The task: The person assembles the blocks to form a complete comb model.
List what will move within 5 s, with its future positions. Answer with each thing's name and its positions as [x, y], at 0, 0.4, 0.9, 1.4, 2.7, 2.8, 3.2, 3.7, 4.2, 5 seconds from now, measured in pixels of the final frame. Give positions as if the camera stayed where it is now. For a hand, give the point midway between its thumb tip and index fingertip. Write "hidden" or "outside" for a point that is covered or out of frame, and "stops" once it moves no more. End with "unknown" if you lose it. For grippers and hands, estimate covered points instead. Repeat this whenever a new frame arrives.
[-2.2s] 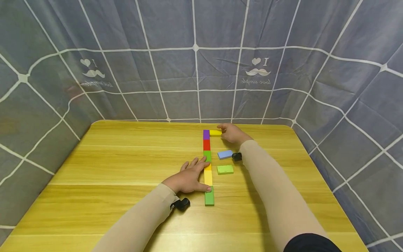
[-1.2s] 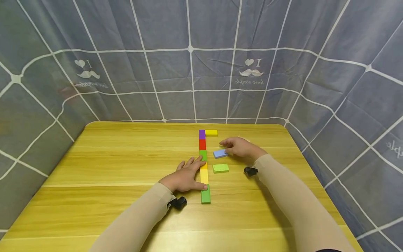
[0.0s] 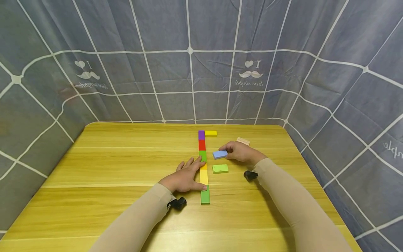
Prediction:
light blue block: [220, 154] [220, 154] [220, 154] [220, 154] [220, 155] [220, 154] [220, 154] [220, 150] [218, 144] [214, 140]
right hand: [220, 154] [220, 154] [220, 154] [220, 154] [221, 154] [221, 154] [221, 154] [220, 150] [219, 144] [214, 140]

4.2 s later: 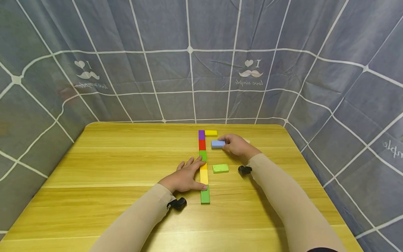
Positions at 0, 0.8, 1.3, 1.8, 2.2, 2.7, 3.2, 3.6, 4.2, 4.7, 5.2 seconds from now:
right hand: [219, 144] [214, 140] [213, 141] [212, 141] [212, 141] [212, 141] [212, 141] [212, 141] [212, 141] [217, 142] [220, 153]

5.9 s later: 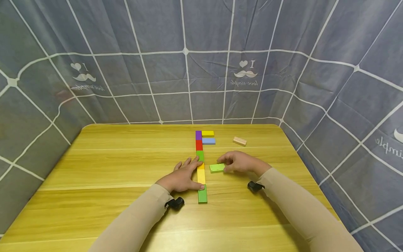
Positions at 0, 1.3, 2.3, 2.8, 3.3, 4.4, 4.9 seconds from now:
lime green block: [218, 168] [217, 168] [217, 168] [218, 168] [218, 168] [213, 153] [210, 149]
right hand: [218, 167] [219, 169] [219, 169] [219, 170] [219, 169] [214, 153] [211, 150]

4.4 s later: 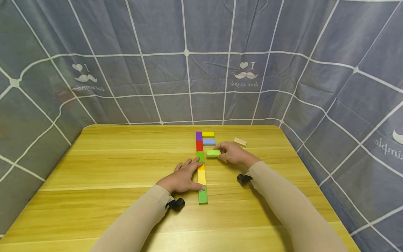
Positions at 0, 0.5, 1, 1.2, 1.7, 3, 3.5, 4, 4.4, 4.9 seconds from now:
right hand: [214, 153] [211, 150] [210, 151] [211, 151] [211, 151] [210, 152] [210, 152] [214, 147] [230, 138] [240, 141]

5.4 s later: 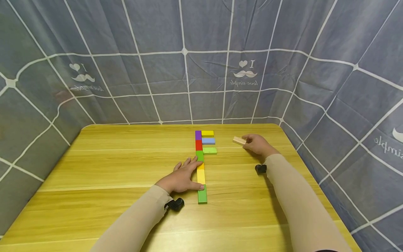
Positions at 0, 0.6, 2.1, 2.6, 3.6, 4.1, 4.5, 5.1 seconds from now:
plain wooden block: [240, 141] [240, 142] [240, 142] [240, 142] [227, 147] [217, 157] [213, 161] [210, 163]
right hand: [241, 142] [241, 143] [241, 143] [241, 143] [229, 148] [219, 158] [215, 161] [212, 165]

